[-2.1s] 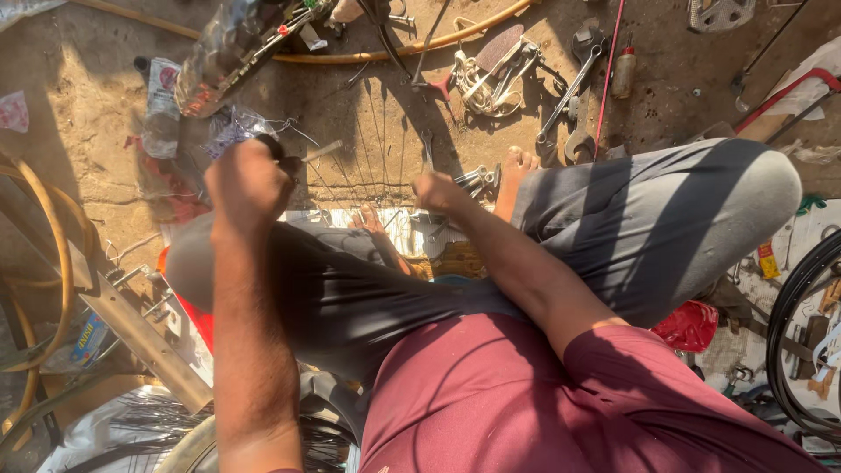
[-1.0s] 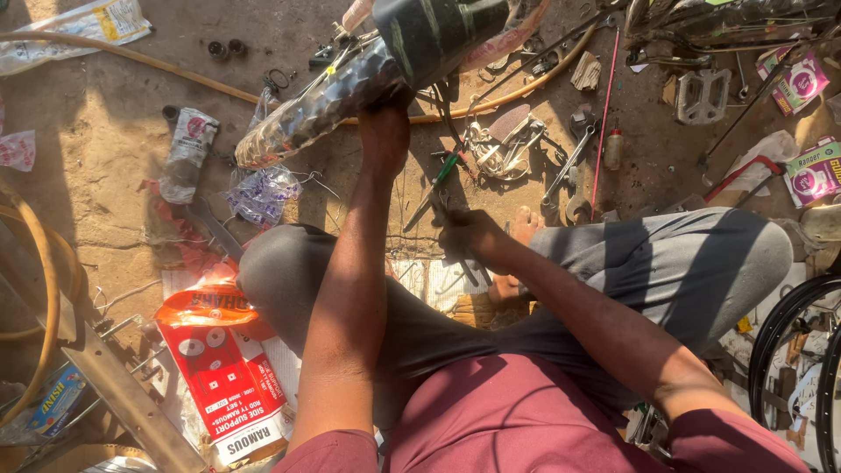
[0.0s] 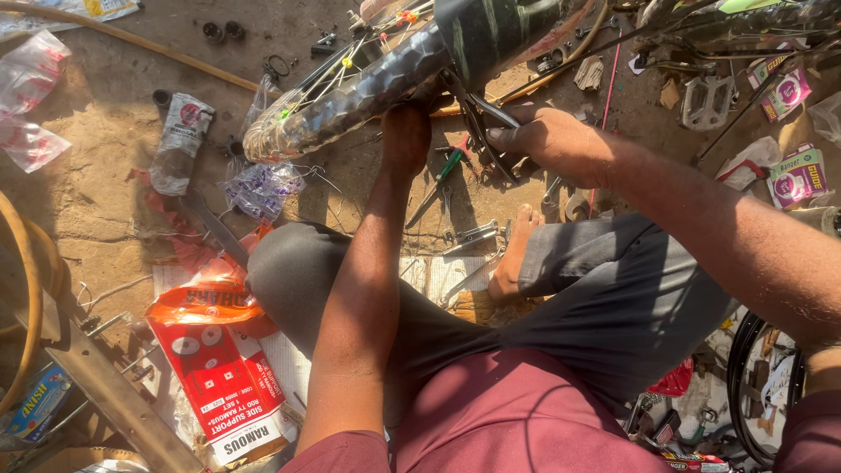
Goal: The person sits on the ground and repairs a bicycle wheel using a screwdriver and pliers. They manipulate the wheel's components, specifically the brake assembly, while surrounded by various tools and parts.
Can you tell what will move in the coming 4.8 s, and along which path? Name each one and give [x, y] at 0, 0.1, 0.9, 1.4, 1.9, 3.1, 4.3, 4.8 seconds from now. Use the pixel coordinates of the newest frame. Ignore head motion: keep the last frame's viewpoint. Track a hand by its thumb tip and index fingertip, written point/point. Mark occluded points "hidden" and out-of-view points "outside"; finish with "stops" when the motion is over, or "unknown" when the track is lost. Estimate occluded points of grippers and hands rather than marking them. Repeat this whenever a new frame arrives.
metal pliers: [484, 121] [479, 119] [480, 126] [455, 134] [500, 113] [459, 140] [439, 132] [474, 121]
right hand: [491, 134]/[488, 144] [485, 138]/[483, 147] [477, 153]/[477, 158] [454, 155]/[447, 142] [498, 123]/[510, 123] [451, 159]/[448, 151] [412, 155]/[414, 140] [467, 158]/[465, 145]

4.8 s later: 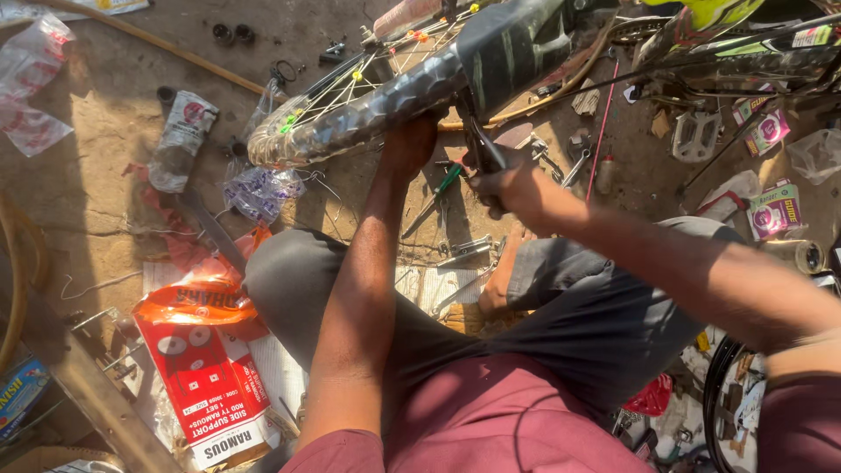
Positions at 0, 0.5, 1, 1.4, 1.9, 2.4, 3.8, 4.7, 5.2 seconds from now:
metal pliers: [480, 145] [471, 146] [437, 162] [483, 159] [439, 173] [438, 223] [482, 229] stops
red Y-shaped socket wrench: [461, 167] [461, 167] [461, 167] [461, 167] [461, 167] [461, 167] [487, 157] [479, 150] [430, 113]
left hand: [439, 114]/[443, 103] [433, 115]/[439, 104] [432, 129]/[437, 117] [428, 125]/[440, 108] [423, 123]/[434, 104] [427, 100]/[426, 120] [472, 166]/[478, 144] [474, 145]/[477, 141] [430, 111]/[431, 96]
right hand: [472, 180]/[470, 167] [469, 179]/[470, 170] [411, 172]/[416, 153] [478, 192]/[482, 194] [434, 201]/[429, 190] [431, 261]/[440, 262] [496, 179]/[487, 156] [513, 166]/[515, 150] [484, 177]/[482, 164]

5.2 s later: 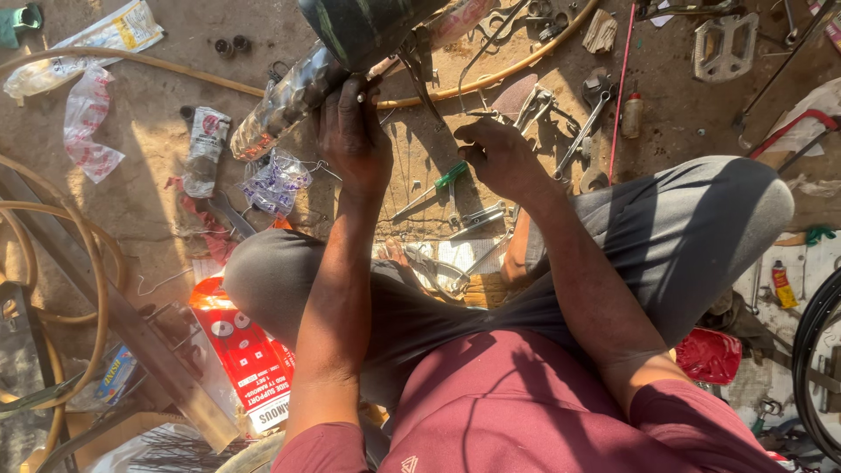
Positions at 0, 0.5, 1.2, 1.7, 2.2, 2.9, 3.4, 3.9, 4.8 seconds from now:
red Y-shaped socket wrench: [364, 95] [362, 103] [360, 101] hidden hidden [363, 115] [364, 109] [368, 97] [379, 124]
left hand: [367, 92]/[360, 76] [368, 97]/[359, 81] [369, 94]/[363, 78] [364, 93]/[348, 75] [345, 95]/[364, 83] [361, 101]/[359, 85] [366, 104]/[373, 97] [351, 98]/[351, 90] [385, 115]/[378, 96]
right hand: [463, 149]/[458, 135] [452, 157]/[443, 144] [439, 166]/[431, 154] [366, 112]/[355, 88] [366, 90]/[356, 75] [401, 154]/[398, 146] [381, 136]/[382, 102] [377, 121]/[377, 114] [394, 92]/[380, 93]

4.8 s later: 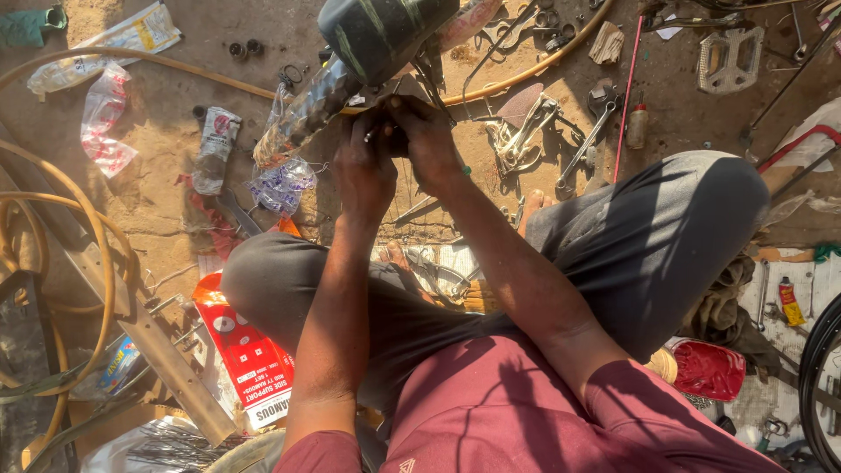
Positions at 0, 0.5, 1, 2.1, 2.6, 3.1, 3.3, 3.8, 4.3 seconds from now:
green-handled screwdriver: [418, 208] [418, 208] [418, 208] [418, 208] [418, 189] [430, 141] [477, 138] [607, 125] [637, 147]
red Y-shaped socket wrench: [381, 131] [368, 117] [364, 105] hidden [429, 208] [467, 180] stops
left hand: [387, 123]/[380, 105] [373, 113]/[373, 100] [370, 105]/[381, 94] [395, 130]/[392, 132] [434, 170]/[431, 150] [415, 159]/[400, 145] [408, 164]/[396, 144] [406, 129]/[407, 118] [425, 123]/[420, 118]
right hand: [396, 102]/[383, 102] [408, 123]/[399, 126] [407, 129]/[400, 132] [435, 253]/[435, 249] [416, 228]/[411, 223] [430, 141]/[428, 128] [441, 100]/[437, 89] [737, 255]/[748, 243] [576, 292]/[577, 291]

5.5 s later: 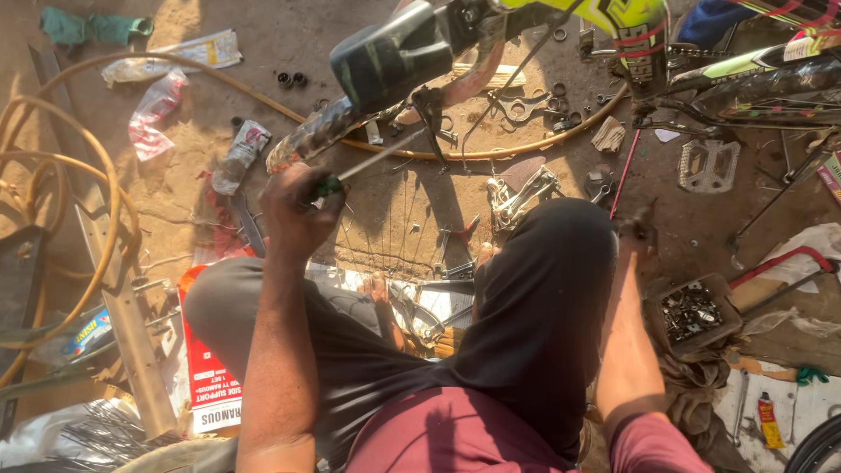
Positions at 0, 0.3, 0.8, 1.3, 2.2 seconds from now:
green-handled screwdriver: [368, 163] [311, 167] [310, 135] [296, 124] [306, 130]
small oil bottle with red cap: [640, 230] [708, 197] [564, 176] [422, 124] [414, 130]
left hand: [341, 182]/[329, 176] [300, 182]/[285, 176] [308, 147]/[295, 145] [290, 143]/[277, 140] [297, 149]/[281, 144]
right hand: [630, 207]/[636, 204] [717, 230]/[706, 198] [561, 203]/[578, 171] [395, 134]/[423, 105] [393, 140]/[407, 111]

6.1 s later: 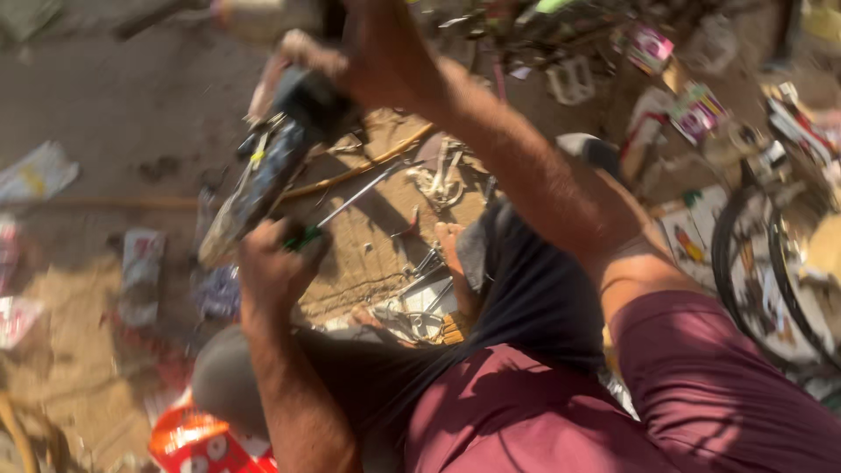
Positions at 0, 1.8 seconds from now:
green-handled screwdriver: [342, 210] [297, 206]
left hand: [325, 234]/[311, 228] [304, 234]/[285, 234]
right hand: [288, 87]/[288, 27] [348, 190]/[346, 199]

